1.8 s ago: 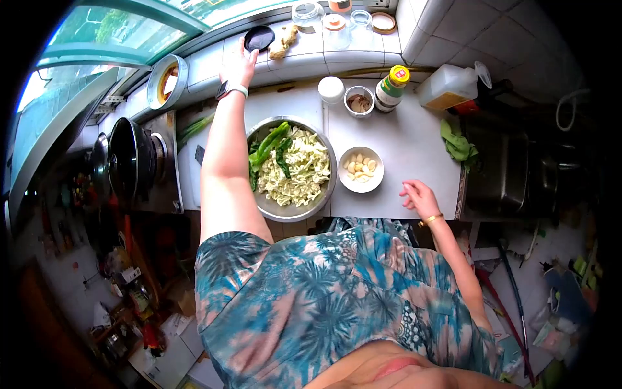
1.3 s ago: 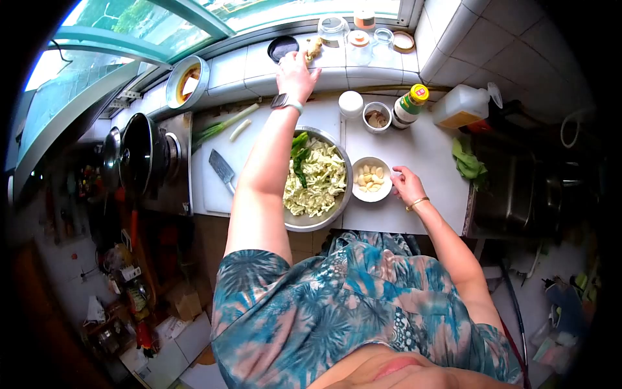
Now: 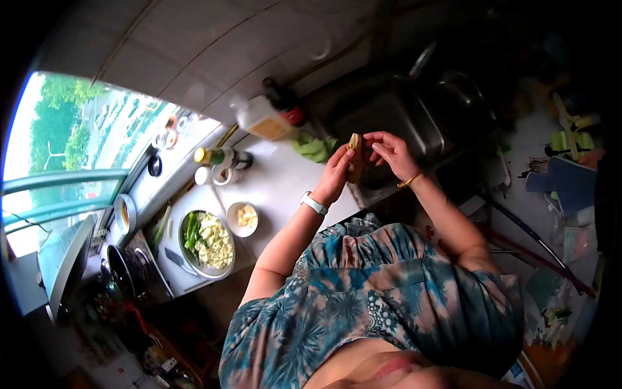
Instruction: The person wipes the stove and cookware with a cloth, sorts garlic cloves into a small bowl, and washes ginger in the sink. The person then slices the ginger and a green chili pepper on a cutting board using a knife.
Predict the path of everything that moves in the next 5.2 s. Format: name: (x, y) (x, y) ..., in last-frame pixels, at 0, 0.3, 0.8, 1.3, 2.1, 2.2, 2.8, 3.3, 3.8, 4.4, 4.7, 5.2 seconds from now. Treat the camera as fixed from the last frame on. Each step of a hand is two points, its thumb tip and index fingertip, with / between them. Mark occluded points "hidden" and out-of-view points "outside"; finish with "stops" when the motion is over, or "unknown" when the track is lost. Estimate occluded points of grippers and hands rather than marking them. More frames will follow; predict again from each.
piece of ginger root: (355, 158) (380, 122) (389, 119) (373, 134) (381, 142) (382, 142) (382, 146) (378, 148) (387, 133) (394, 130) (398, 133) (392, 134)
metal peeler: hidden hidden hidden hidden hidden hidden hidden hidden outside (487, 100) (441, 116) (414, 128)
left hand: (352, 150)/(361, 146) (384, 119)/(392, 121) (394, 107)/(401, 112) (376, 120)/(384, 128) (381, 127)/(392, 132) (382, 128)/(392, 133) (384, 133)/(392, 138) (380, 136)/(389, 141) (392, 127)/(397, 134) (404, 137)/(392, 124) (404, 145)/(393, 127) (402, 147)/(388, 134)
right hand: (374, 146)/(367, 137) (449, 103)/(446, 95) (506, 7)/(509, 2) unknown

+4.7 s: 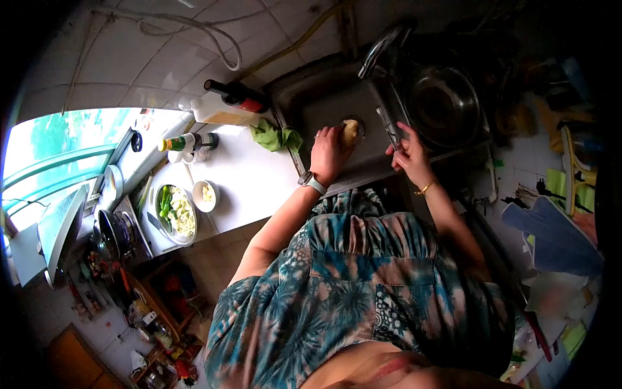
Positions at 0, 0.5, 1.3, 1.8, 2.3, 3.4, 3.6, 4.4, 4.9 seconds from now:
piece of ginger root: (349, 133) (343, 134) (343, 144) (340, 146) (344, 145) (348, 152) (350, 151) (347, 152) (351, 156)
metal peeler: (389, 127) (357, 137) (376, 132) (354, 138) (358, 141) (360, 144) (373, 129) (363, 133) (362, 128)
left hand: (351, 147)/(341, 131) (347, 149)/(336, 136) (345, 156)/(337, 147) (348, 155)/(339, 144) (352, 148)/(347, 143) (337, 141)/(348, 144) (340, 142)/(351, 146) (344, 139)/(359, 142) (344, 147)/(358, 150)
right hand: (395, 149)/(398, 133) (374, 146)/(374, 140) (385, 135)/(388, 132) (366, 148)/(368, 144) (368, 151)/(369, 150) (370, 152)/(371, 146) (381, 137)/(382, 136) (374, 139)/(375, 131) (363, 143)/(365, 131)

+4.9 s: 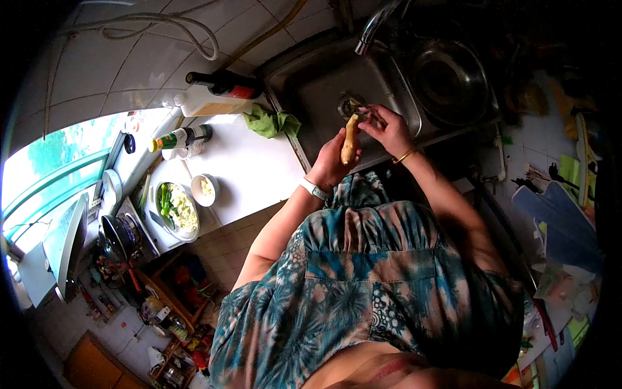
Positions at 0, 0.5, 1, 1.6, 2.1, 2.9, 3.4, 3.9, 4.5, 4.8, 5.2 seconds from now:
piece of ginger root: (350, 138) (353, 144) (339, 139) (339, 142) (357, 150) (336, 139) (349, 141) (345, 135) (342, 126) (344, 124) (350, 122)
metal peeler: (360, 107) (354, 107) (363, 114) (357, 119) (350, 103) (348, 129) (379, 102) (380, 98) (363, 115) (384, 99) (378, 100)
left hand: (342, 129)/(357, 131) (345, 133)/(358, 140) (340, 130)/(356, 129) (339, 129)/(354, 135) (350, 136)/(365, 147) (334, 131)/(344, 134) (342, 135)/(355, 141) (339, 131)/(349, 136) (342, 132)/(335, 126) (341, 132)/(333, 123) (337, 138)/(343, 124)
right hand: (362, 123)/(364, 110) (359, 124)/(359, 117) (376, 125)/(376, 125) (371, 129)/(375, 120) (359, 116)/(359, 119) (365, 134)/(365, 128) (383, 112)/(388, 114) (386, 108)/(391, 111) (371, 128)/(377, 128) (389, 108)/(392, 109) (388, 107)/(390, 102)

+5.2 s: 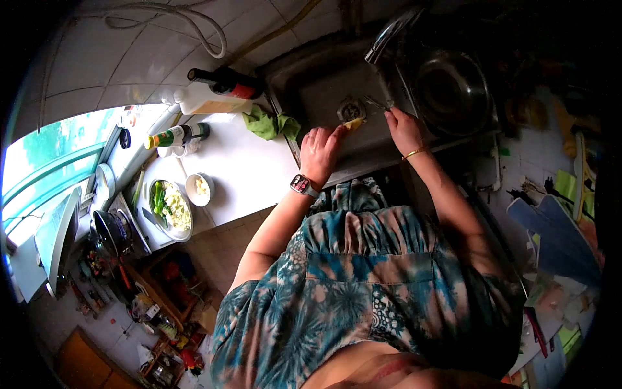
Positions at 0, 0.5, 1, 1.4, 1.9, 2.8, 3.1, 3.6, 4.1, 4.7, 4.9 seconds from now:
piece of ginger root: (351, 125) (333, 131) (325, 130) (323, 129) (342, 106) (339, 114) (350, 88) (343, 95) (335, 101) (335, 112) (335, 115)
metal peeler: (379, 105) (380, 108) (362, 75) (352, 76) (369, 72) hidden hidden hidden (448, 66) (390, 110) (381, 99)
left hand: (338, 141)/(344, 127) (323, 145)/(325, 135) (319, 147)/(316, 133) (319, 144)/(313, 131) (340, 114)/(333, 104) (336, 121)/(332, 111) (352, 91)/(350, 81) (350, 96)/(345, 78) (340, 106)/(336, 94) (327, 106)/(337, 108) (332, 108)/(342, 121)
right hand: (389, 112)/(390, 108) (389, 116)/(391, 113) (377, 85)/(376, 77) (366, 82)/(360, 75) (387, 85)/(379, 75) (365, 70)/(355, 68) (396, 75)/(391, 62) (392, 62)/(388, 49) (440, 66)/(434, 77) (391, 75)/(376, 83) (373, 68)/(362, 73)

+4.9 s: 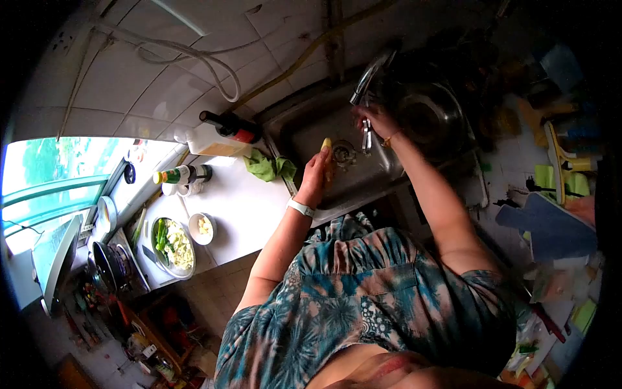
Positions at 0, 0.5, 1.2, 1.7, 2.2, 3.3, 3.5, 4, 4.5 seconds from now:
piece of ginger root: (327, 154) (324, 161) (320, 164) (318, 166) (311, 170) (309, 191) (316, 195) (239, 248) (187, 278)
left hand: (324, 148)/(334, 159) (323, 156)/(329, 168) (319, 158)/(325, 170) (318, 163)/(323, 175) (312, 165)/(317, 175) (308, 200)/(299, 191) (312, 204)/(306, 193) (244, 244)/(235, 245) (182, 275)/(184, 274)
right hand: (358, 109)/(348, 114) (359, 110)/(364, 101) (346, 122)/(339, 126) (361, 104)/(358, 96) (492, 71)/(490, 63) (469, 42)/(478, 28) (458, 71)/(466, 57) (317, 204)/(312, 200) (240, 260)/(239, 257)

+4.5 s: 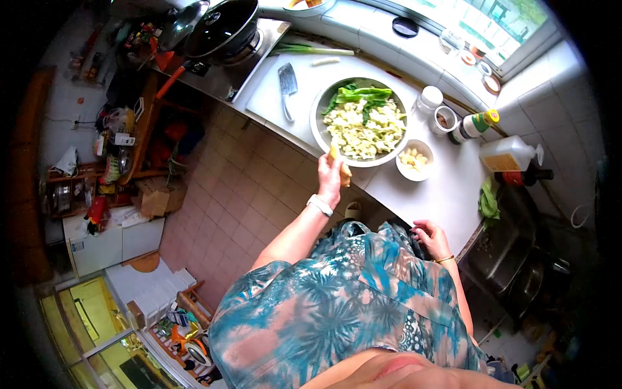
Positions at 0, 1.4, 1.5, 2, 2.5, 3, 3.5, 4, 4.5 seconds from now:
piece of ginger root: (339, 163) (287, 139) (277, 136) (256, 124) (301, 118) (310, 124) (313, 128) stops
steel kitchen cleaver: (288, 83) (288, 83) (288, 83) (286, 87) (338, 143) (331, 131) (319, 127) (316, 130) (321, 124)
left hand: (343, 157)/(337, 153) (295, 139)/(284, 136) (285, 138)/(275, 134) (260, 130)/(254, 121) (299, 125)/(300, 112) (304, 132)/(309, 118) (306, 135)/(311, 125) stops
right hand: (418, 230)/(416, 224) (353, 176)/(349, 170) (319, 150)/(319, 144) (293, 114)/(296, 96) (342, 172)/(347, 160) (341, 158)/(344, 149) (330, 155)/(330, 145) (331, 157)/(329, 147) (331, 149)/(331, 139)

